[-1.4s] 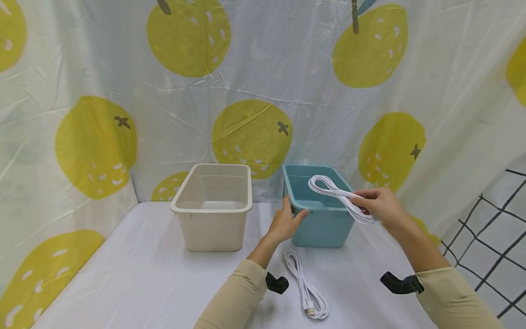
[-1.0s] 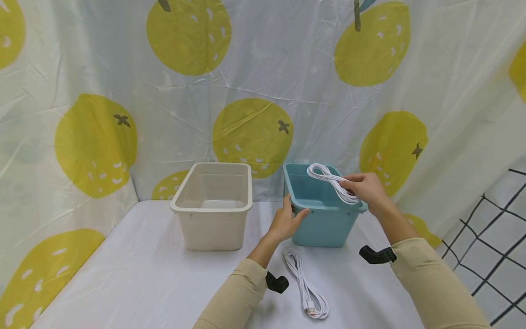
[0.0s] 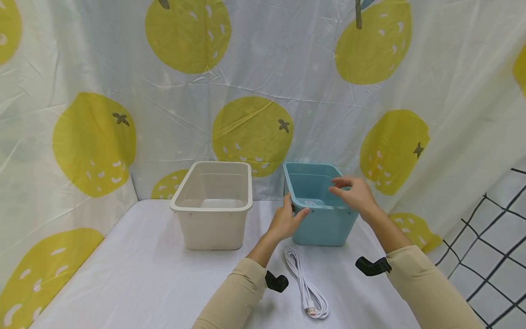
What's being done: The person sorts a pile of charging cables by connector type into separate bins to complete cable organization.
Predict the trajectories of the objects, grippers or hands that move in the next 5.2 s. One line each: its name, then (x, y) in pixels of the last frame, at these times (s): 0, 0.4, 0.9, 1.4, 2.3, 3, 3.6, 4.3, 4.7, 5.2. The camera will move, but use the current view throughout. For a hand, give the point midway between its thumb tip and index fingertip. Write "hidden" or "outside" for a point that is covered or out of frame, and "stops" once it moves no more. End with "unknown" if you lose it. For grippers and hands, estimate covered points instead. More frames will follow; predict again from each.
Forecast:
coiled white charging cable: (305, 284) (305, 284) (305, 284) (305, 284) (304, 283) (306, 276) (324, 257) (338, 236) (341, 206) (334, 188)
right hand: (336, 185) (336, 197) (338, 222) (326, 256) (310, 291) (314, 282) (331, 264) (349, 243) (350, 213) (343, 194)

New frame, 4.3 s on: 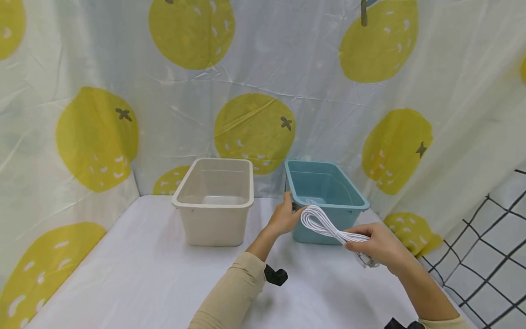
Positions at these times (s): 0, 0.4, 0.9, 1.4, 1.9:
coiled white charging cable: (339, 235) (342, 205) (335, 187) (332, 180) hidden
right hand: (350, 242) (352, 212) (344, 193) (340, 185) (343, 181)

